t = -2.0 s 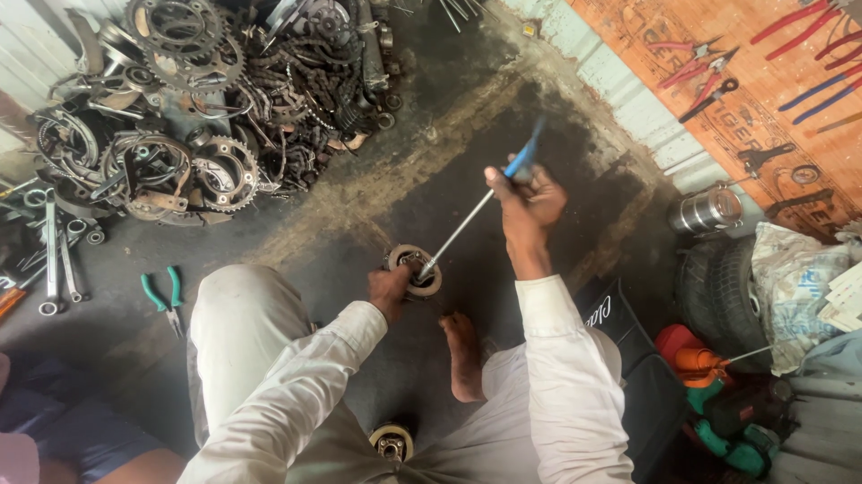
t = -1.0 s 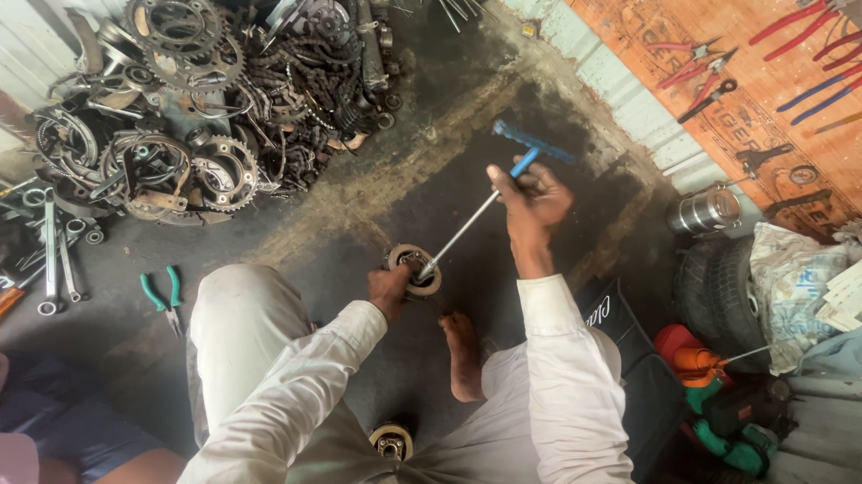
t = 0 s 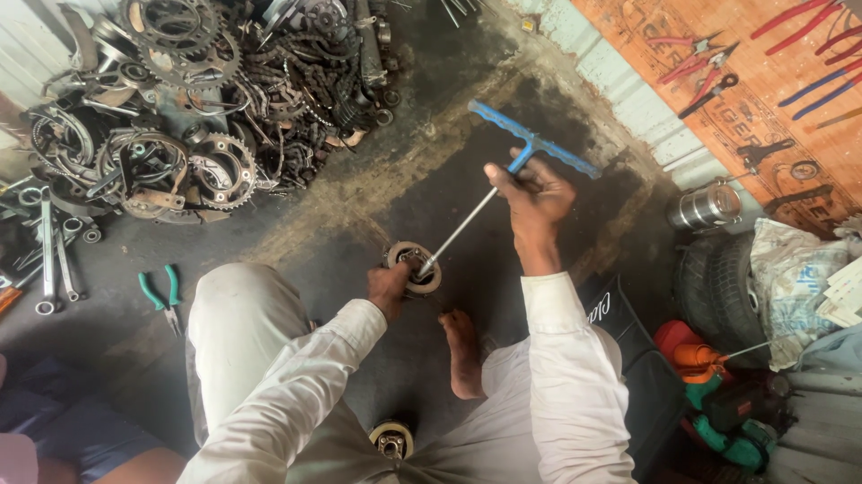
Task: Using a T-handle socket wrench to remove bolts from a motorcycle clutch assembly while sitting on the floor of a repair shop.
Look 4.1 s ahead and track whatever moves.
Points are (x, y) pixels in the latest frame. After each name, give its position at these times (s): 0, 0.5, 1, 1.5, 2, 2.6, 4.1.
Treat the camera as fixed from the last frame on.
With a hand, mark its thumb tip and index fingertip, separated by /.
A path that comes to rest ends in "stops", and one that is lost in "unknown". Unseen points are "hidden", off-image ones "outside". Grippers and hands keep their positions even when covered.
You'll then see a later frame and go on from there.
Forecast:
blue T-handle socket wrench: (490, 195) (488, 190) (485, 197) (490, 195) (493, 194) (489, 193) (506, 184)
round metal clutch assembly: (414, 268) (412, 267) (414, 267) (414, 268) (415, 268) (417, 269) (420, 249)
left hand: (416, 261)/(408, 269) (413, 260)/(408, 266) (415, 261)/(411, 266) (416, 261)/(413, 266) (414, 262)/(412, 270) (420, 262)/(404, 270) (423, 251)/(414, 242)
right hand: (492, 170)/(512, 151) (496, 169)/(503, 152) (488, 171)/(505, 144) (496, 172)/(517, 149) (503, 168)/(516, 145) (496, 167)/(512, 151) (524, 166)/(536, 153)

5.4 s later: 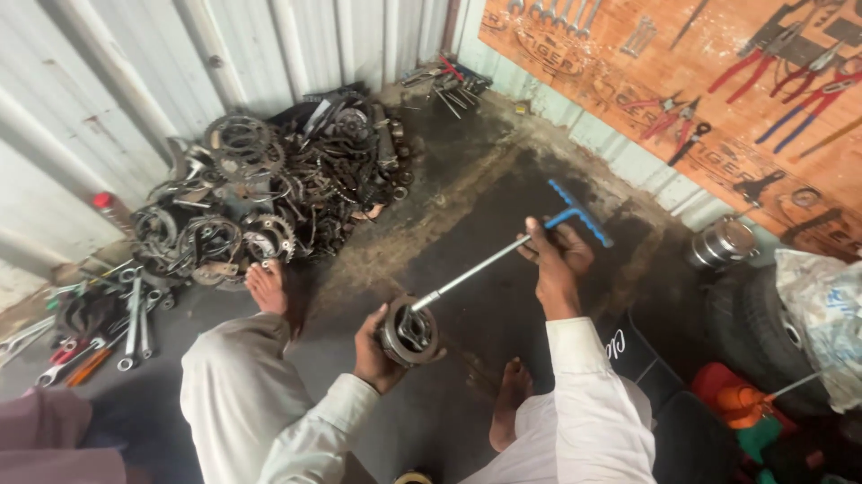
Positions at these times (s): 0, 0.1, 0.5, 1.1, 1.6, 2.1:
blue T-handle socket wrench: (510, 247) (507, 253) (486, 256) (471, 256) (457, 253) (481, 210)
round metal clutch assembly: (409, 331) (416, 332) (425, 347) (434, 358) (415, 359) (404, 292)
left hand: (382, 305)/(416, 299) (387, 306)/(419, 300) (394, 321)/(433, 320) (398, 334)/(449, 338) (382, 339)/(429, 342) (389, 264)/(412, 281)
right hand: (534, 224)/(542, 220) (534, 225)/(543, 222) (497, 229)/(513, 222) (477, 237)/(481, 223) (458, 233)/(466, 220) (508, 185)/(515, 178)

